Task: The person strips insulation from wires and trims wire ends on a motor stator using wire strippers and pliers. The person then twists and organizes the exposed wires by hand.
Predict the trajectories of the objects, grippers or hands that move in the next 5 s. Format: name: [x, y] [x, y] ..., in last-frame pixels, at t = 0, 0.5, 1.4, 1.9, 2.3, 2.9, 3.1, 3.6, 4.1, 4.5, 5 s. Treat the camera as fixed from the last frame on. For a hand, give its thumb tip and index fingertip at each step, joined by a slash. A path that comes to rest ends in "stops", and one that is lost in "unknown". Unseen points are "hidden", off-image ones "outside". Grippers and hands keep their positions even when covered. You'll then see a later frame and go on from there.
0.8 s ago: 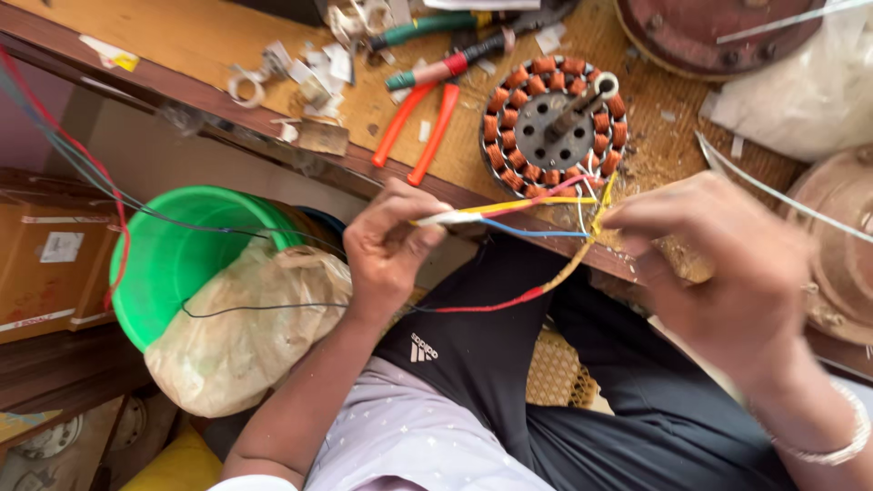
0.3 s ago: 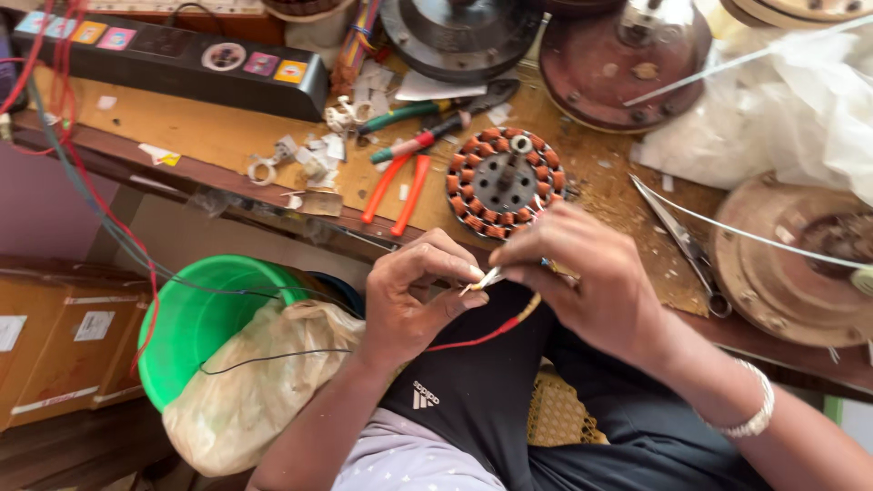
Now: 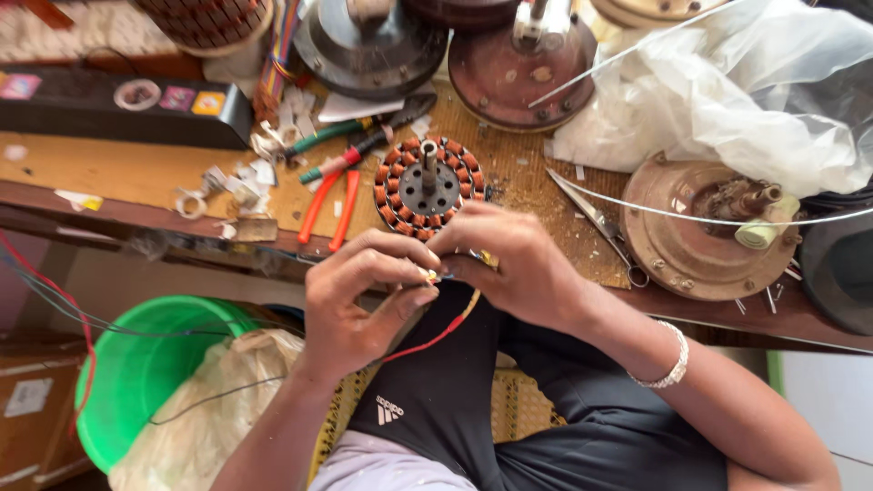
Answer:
red, yellow and blue lead wires with white sleeves: [445, 271] [425, 262] [418, 233] [415, 237] [385, 236] [381, 246] [403, 247] [434, 236] stops
left hand: [437, 288]/[422, 275] [406, 251]/[404, 237] [389, 255]/[395, 241] [349, 241]/[364, 240] [309, 228]/[335, 226] [300, 224]/[300, 222] [377, 224]/[376, 213] [448, 223]/[444, 212] [443, 219]/[439, 208] [436, 212]/[435, 199] [434, 213]/[431, 197]
right hand: [444, 271]/[434, 254] [435, 267]/[430, 244] [412, 271]/[416, 251] [481, 215]/[483, 204] [448, 269]/[450, 245] [470, 222]/[460, 199] [458, 225]/[448, 209] [461, 234]/[460, 214] [457, 228]/[461, 212] [449, 228]/[451, 209] [449, 220]/[448, 200]

